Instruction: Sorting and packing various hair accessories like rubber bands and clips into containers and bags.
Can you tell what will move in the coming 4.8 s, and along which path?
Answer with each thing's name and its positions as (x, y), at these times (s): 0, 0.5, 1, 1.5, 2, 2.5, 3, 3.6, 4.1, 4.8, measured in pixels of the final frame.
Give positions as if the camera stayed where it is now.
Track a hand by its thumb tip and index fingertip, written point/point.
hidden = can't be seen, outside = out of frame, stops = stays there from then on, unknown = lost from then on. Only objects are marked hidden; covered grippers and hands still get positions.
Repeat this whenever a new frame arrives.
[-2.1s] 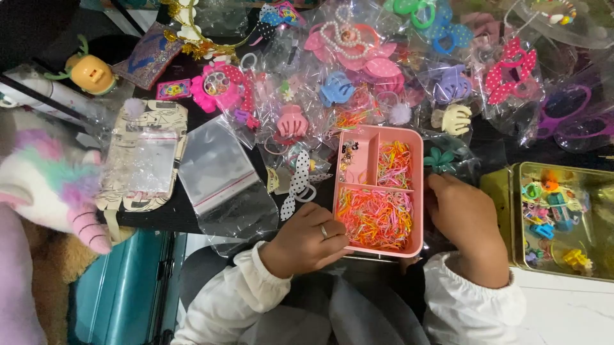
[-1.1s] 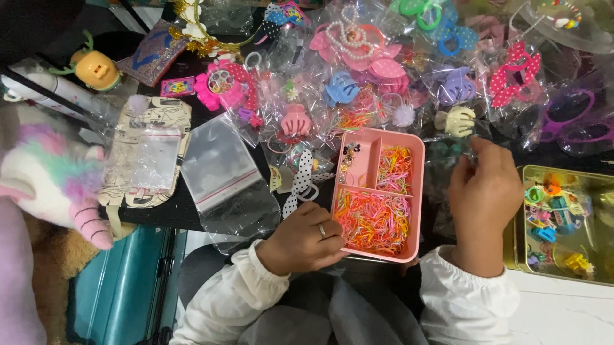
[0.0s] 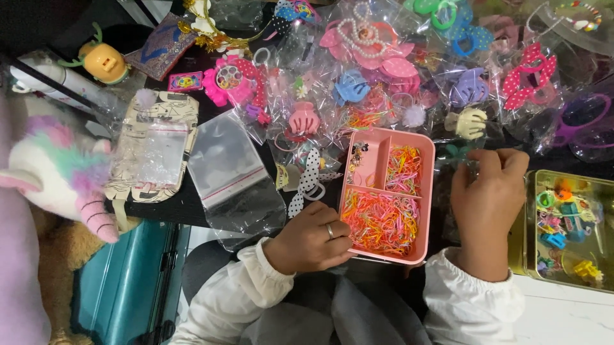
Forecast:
left hand: (357, 248)/(341, 244) (357, 249)/(341, 243) (358, 250)/(340, 245) (361, 264)/(346, 246) (339, 252)/(334, 244) (210, 183)/(196, 171) (139, 173)/(110, 147) (138, 164)/(135, 159) (93, 178)/(95, 169) (234, 211)/(237, 195)
right hand: (468, 167)/(473, 154) (477, 161)/(480, 151) (477, 176)/(475, 151) (464, 189)/(467, 177) (367, 231)/(366, 220) (252, 229)/(245, 210) (236, 220)/(227, 207) (235, 218)/(228, 201) (226, 217)/(213, 193) (252, 221)/(245, 200)

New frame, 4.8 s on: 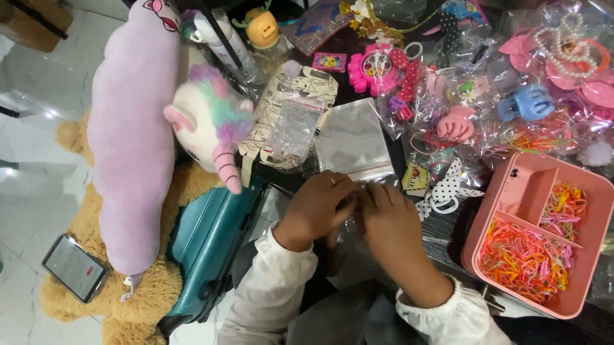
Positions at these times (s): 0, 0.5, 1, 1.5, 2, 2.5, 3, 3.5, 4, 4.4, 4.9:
left hand: (355, 200)/(360, 185) (357, 203)/(357, 192) (352, 190)/(352, 189) (347, 184)/(348, 186) (352, 182)/(351, 183) (356, 179)/(356, 181) (334, 170)/(335, 166) stops
right hand: (364, 214)/(363, 192) (374, 198)/(371, 194) (378, 212)/(379, 200) (369, 221)/(369, 210) (357, 219)/(348, 196) (361, 190)/(358, 186) (355, 179)/(358, 185) (356, 180)/(357, 184) stops

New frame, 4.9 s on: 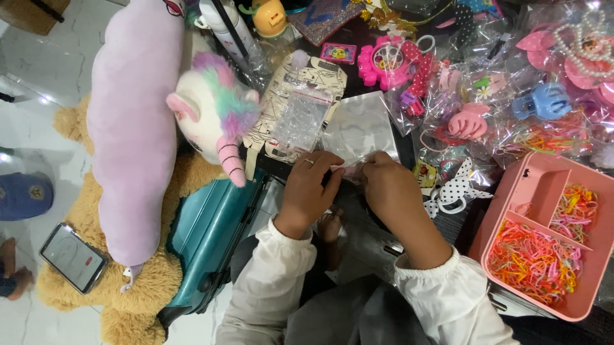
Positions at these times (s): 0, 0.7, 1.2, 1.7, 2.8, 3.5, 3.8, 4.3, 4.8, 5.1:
left hand: (342, 166)/(342, 163) (342, 167)/(342, 163) (342, 167)/(342, 164) (342, 168)/(343, 162) (346, 172)/(352, 158) (349, 170)/(351, 156) (363, 188)/(359, 159) (357, 178)/(362, 178) (367, 177)/(370, 173) (365, 178)/(367, 173)
right hand: (367, 174)/(364, 177) (368, 177)/(365, 177) (370, 178)/(364, 177) (366, 172)/(362, 173) (370, 174)/(363, 173) (369, 174)/(367, 175) (372, 174)/(369, 175) (375, 177)/(371, 176) (377, 174)/(377, 177) (385, 176)/(379, 176)

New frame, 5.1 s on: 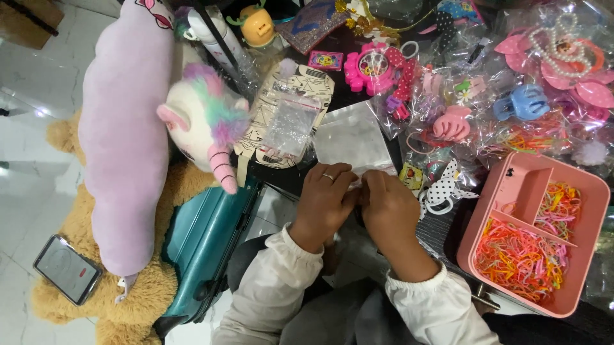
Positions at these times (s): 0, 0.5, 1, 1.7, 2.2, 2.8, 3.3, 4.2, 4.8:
clear self-seal plastic bag: (354, 154) (353, 152) (355, 152) (359, 151) (357, 160) (357, 164) (358, 165) (362, 182) (366, 196)
left hand: (354, 183)/(356, 177) (359, 183)/(359, 176) (369, 178)/(367, 178) (364, 184)/(363, 185) (354, 186)/(362, 170) (355, 190)/(361, 169) (359, 207)/(360, 171) (338, 197)/(353, 159) (342, 197)/(348, 161)
right hand: (373, 180)/(367, 180) (372, 194)/(367, 182) (376, 199)/(377, 182) (378, 190)/(379, 180) (380, 185)/(379, 183) (376, 180)/(376, 185) (370, 189)/(370, 191) (374, 199)/(372, 200) (379, 209)/(375, 207)

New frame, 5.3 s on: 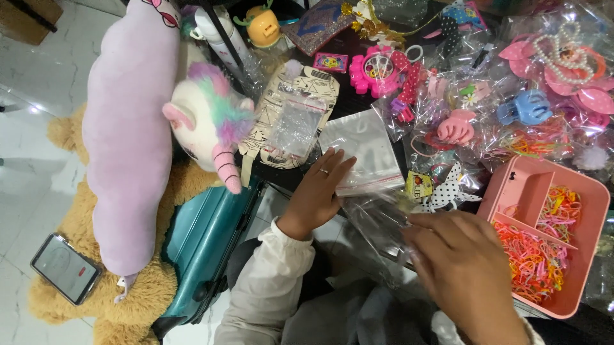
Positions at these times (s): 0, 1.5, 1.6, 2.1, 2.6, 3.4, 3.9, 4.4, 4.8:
clear self-seal plastic bag: (382, 222) (399, 229) (399, 230) (394, 231) (401, 229) (412, 242) (416, 240) (414, 243) (415, 237)
left hand: (337, 194)/(353, 161) (373, 208)/(383, 206) (374, 208)/(384, 206) (374, 207)/(380, 200) (401, 247)/(377, 182) (410, 229)/(401, 229) (396, 214)/(391, 224) (408, 227)/(399, 236) (400, 215)/(377, 175)
right hand: (408, 242)/(406, 234) (435, 228)/(443, 217) (430, 229)/(442, 218) (429, 222)/(440, 214) (438, 221)/(450, 211) (410, 235)/(421, 217) (424, 236)/(448, 211) (406, 255)/(415, 235) (464, 242)/(463, 232)

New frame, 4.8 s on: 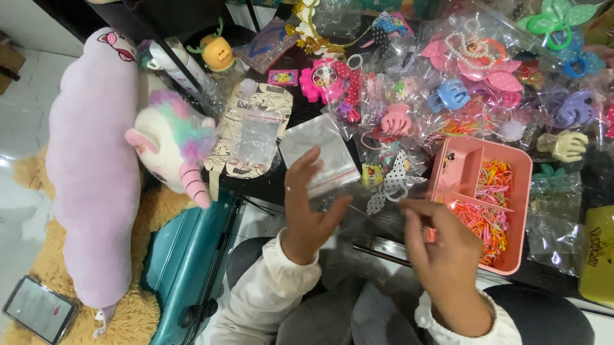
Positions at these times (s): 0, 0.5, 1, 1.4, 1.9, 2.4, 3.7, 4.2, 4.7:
clear self-seal plastic bag: (369, 217) (373, 217) (368, 212) (383, 231) (377, 225) (383, 221) (359, 204) (353, 202) (360, 209)
white polka-dot bow hair tie: (395, 181) (395, 181) (395, 181) (395, 181) (395, 181) (395, 181) (389, 183) (378, 211) (405, 194)
left hand: (348, 196)/(321, 162) (345, 191)/(361, 187) (350, 195)/(368, 190) (394, 272)/(402, 225) (389, 242)/(388, 224) (369, 240)/(377, 213) (349, 183)/(326, 153) (350, 183)/(327, 153) (351, 185)/(326, 158)
right hand: (410, 214)/(408, 205) (406, 216)/(401, 209) (395, 226)/(380, 207) (386, 238)/(368, 227) (375, 239)/(363, 211) (357, 250)/(353, 220) (397, 204)/(394, 179) (392, 199)/(389, 195) (432, 188)/(433, 181)

